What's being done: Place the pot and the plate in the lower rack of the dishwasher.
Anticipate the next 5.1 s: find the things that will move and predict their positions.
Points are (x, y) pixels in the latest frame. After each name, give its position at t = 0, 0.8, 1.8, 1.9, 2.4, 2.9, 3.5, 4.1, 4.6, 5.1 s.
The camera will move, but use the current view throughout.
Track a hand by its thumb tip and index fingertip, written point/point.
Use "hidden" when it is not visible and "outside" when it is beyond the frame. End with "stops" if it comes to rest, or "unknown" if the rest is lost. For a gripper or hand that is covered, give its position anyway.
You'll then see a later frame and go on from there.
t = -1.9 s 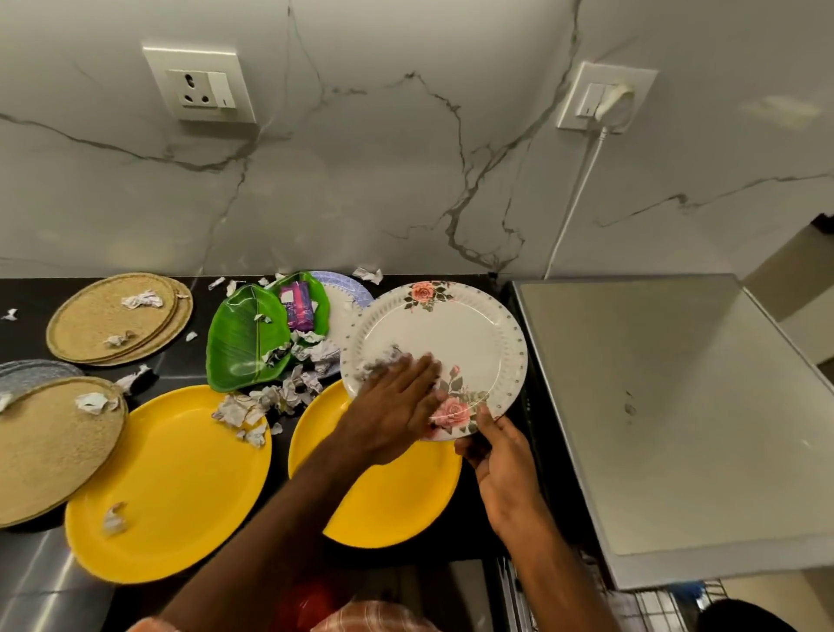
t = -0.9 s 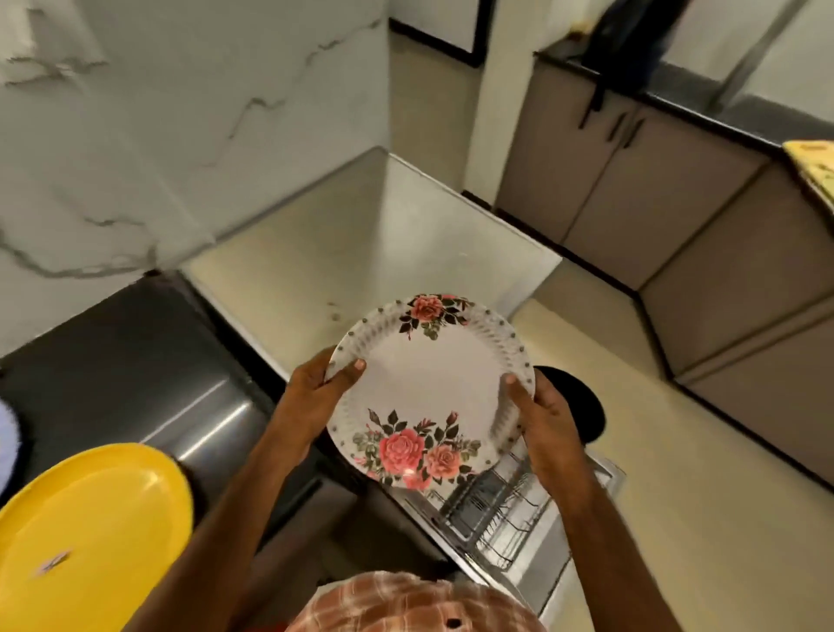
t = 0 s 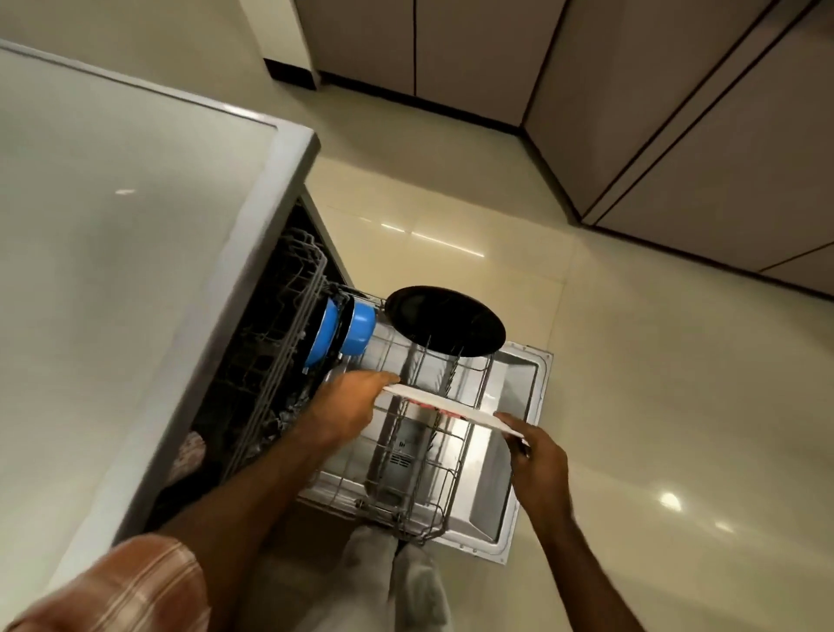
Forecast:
white plate with rose pattern: (451, 410) (448, 332) (445, 327) (446, 327) (435, 328) stops
left hand: (367, 391)/(399, 372) (386, 316)/(404, 312) (384, 333)/(394, 305) (396, 334)/(402, 309) (417, 359)/(410, 303) (190, 503)/(143, 413) outside outside outside outside
right hand: (511, 441)/(497, 415) (505, 344)/(494, 329) (497, 353)/(499, 333) (495, 353)/(499, 334) (457, 348)/(466, 315) (231, 448)/(232, 370) outside outside outside outside

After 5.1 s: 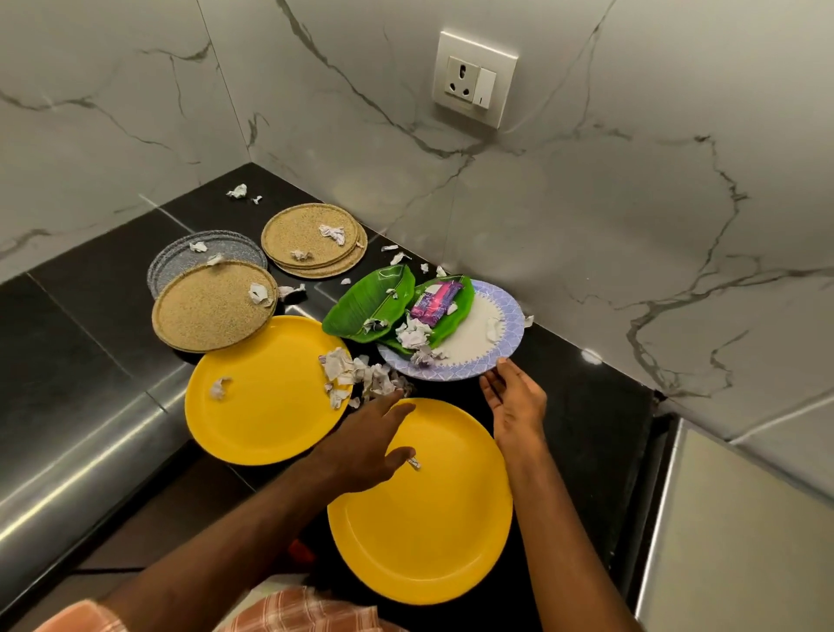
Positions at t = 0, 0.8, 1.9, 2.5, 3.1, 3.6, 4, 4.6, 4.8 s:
white plate with blue rim: (463, 331) (488, 375) (471, 422) (441, 450) outside outside outside outside outside
green leaf-shaped plate: (433, 313) (450, 334) (451, 316) stops
pink and purple wrapper: (435, 301) (466, 325) (468, 309) stops
left hand: (415, 446)/(413, 396) (482, 397)/(477, 372) (412, 375)/(421, 382) (366, 381)/(389, 397) outside outside outside outside outside
right hand: (494, 364)/(495, 361) (512, 414)/(511, 409) (552, 461)/(579, 442) (526, 479)/(561, 461) outside outside outside outside outside

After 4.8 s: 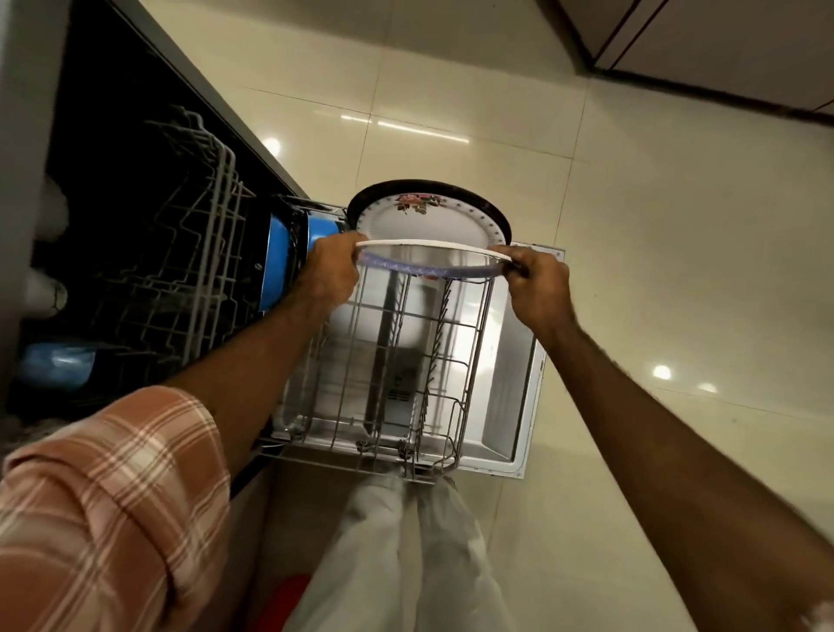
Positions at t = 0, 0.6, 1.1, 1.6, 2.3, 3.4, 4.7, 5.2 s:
round yellow plate: outside outside outside outside outside outside outside (418, 426)
left hand: (345, 255)/(360, 245) (348, 254)/(352, 250) (364, 257)/(359, 221) (380, 280)/(319, 174) unknown
right hand: (513, 269)/(494, 249) (490, 275)/(481, 261) (476, 263)/(491, 230) (447, 245)/(491, 154) unknown

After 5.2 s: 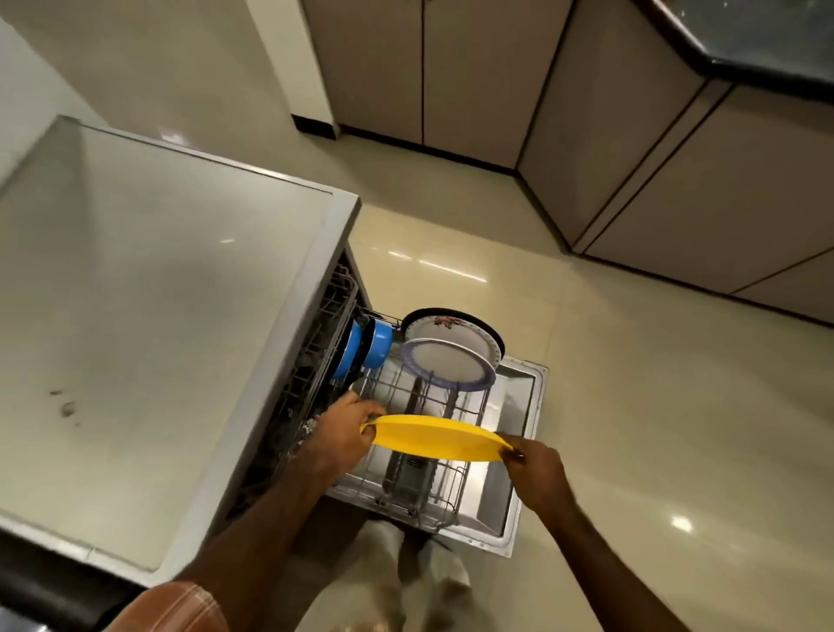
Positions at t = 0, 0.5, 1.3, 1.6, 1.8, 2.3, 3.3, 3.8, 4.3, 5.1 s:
round yellow plate: (437, 438) (440, 397) (448, 371) (447, 377) (447, 381) (440, 381) stops
left hand: (371, 427)/(385, 413) (391, 378)/(394, 374) (399, 355)/(401, 352) (399, 364)/(400, 360) (400, 370)/(402, 363) (407, 391)/(401, 353) (253, 483)/(211, 432) outside outside outside
right hand: (505, 452)/(492, 436) (490, 425)/(483, 407) (494, 389)/(488, 372) (494, 391)/(489, 374) (493, 391)/(489, 379) (475, 402)/(485, 383) (253, 470)/(252, 407) outside outside outside

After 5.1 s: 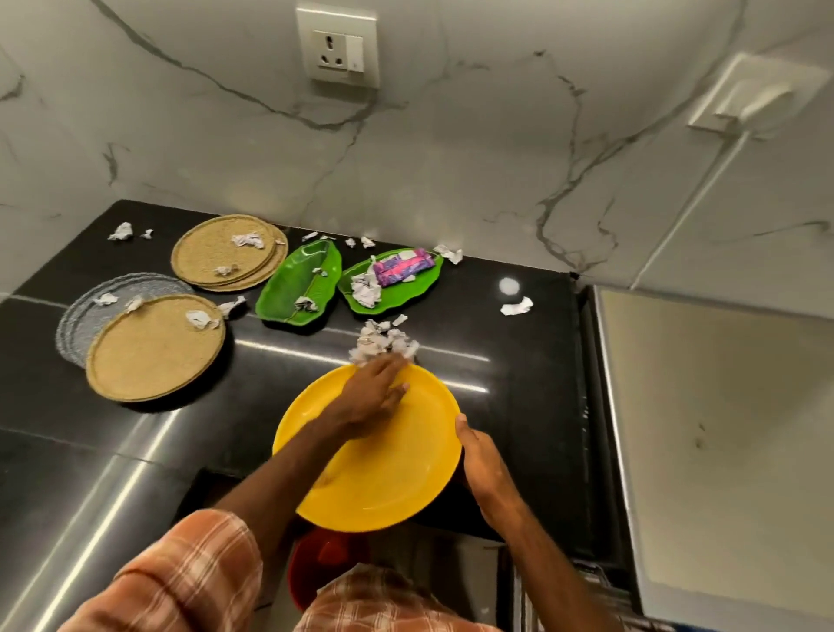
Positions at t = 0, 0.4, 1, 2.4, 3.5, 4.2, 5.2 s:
round yellow plate: (369, 446) (509, 463) (692, 588) outside outside stops
left hand: (406, 384)/(400, 363) (461, 464)/(458, 438) (608, 483)/(591, 455) outside outside outside/(752, 567) (375, 404)/(365, 379)
right hand: (460, 416)/(431, 439) (587, 464)/(559, 469) (805, 611)/(750, 609) outside outside outside (429, 443)/(433, 366)

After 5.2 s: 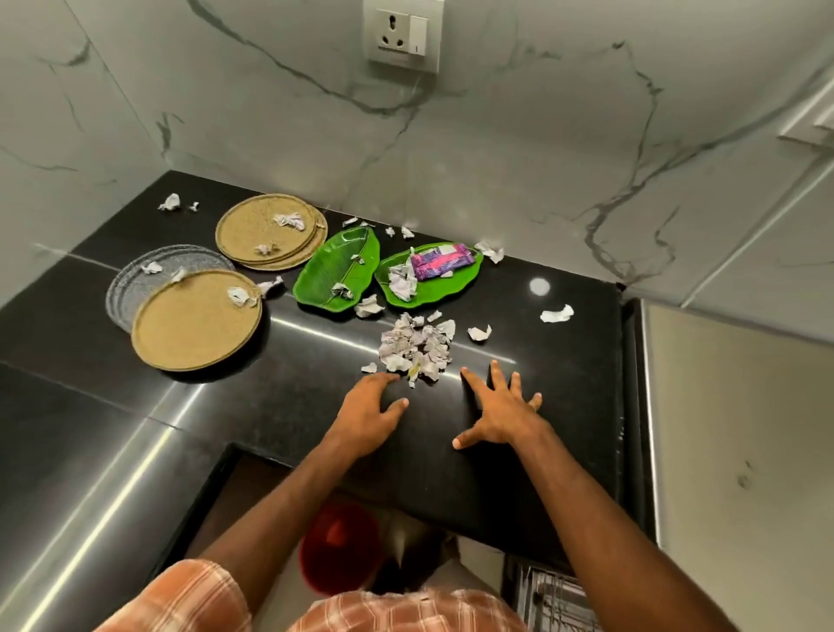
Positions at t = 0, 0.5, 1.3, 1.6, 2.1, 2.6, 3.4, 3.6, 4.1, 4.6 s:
green leaf-shaped plate: (429, 274) (431, 272) (467, 302) (470, 337) (445, 378) (448, 391) (581, 531) outside outside outside
pink and purple wrapper: (442, 261) (444, 260) (479, 286) (484, 320) (424, 299) (391, 305) (391, 305) (391, 305) hidden hidden
left hand: (405, 401)/(397, 375) (398, 300)/(395, 304) (434, 337)/(426, 335) (430, 342)/(412, 324) (453, 333)/(450, 307) (445, 363)/(443, 327) (544, 473)/(544, 451) (642, 557)/(665, 513) outside outside
right hand: (455, 448)/(466, 369) (469, 418)/(462, 364) (504, 309)/(488, 313) (508, 327)/(493, 328) (496, 344)/(468, 357) (503, 359)/(470, 367) (624, 593)/(618, 577) outside outside outside

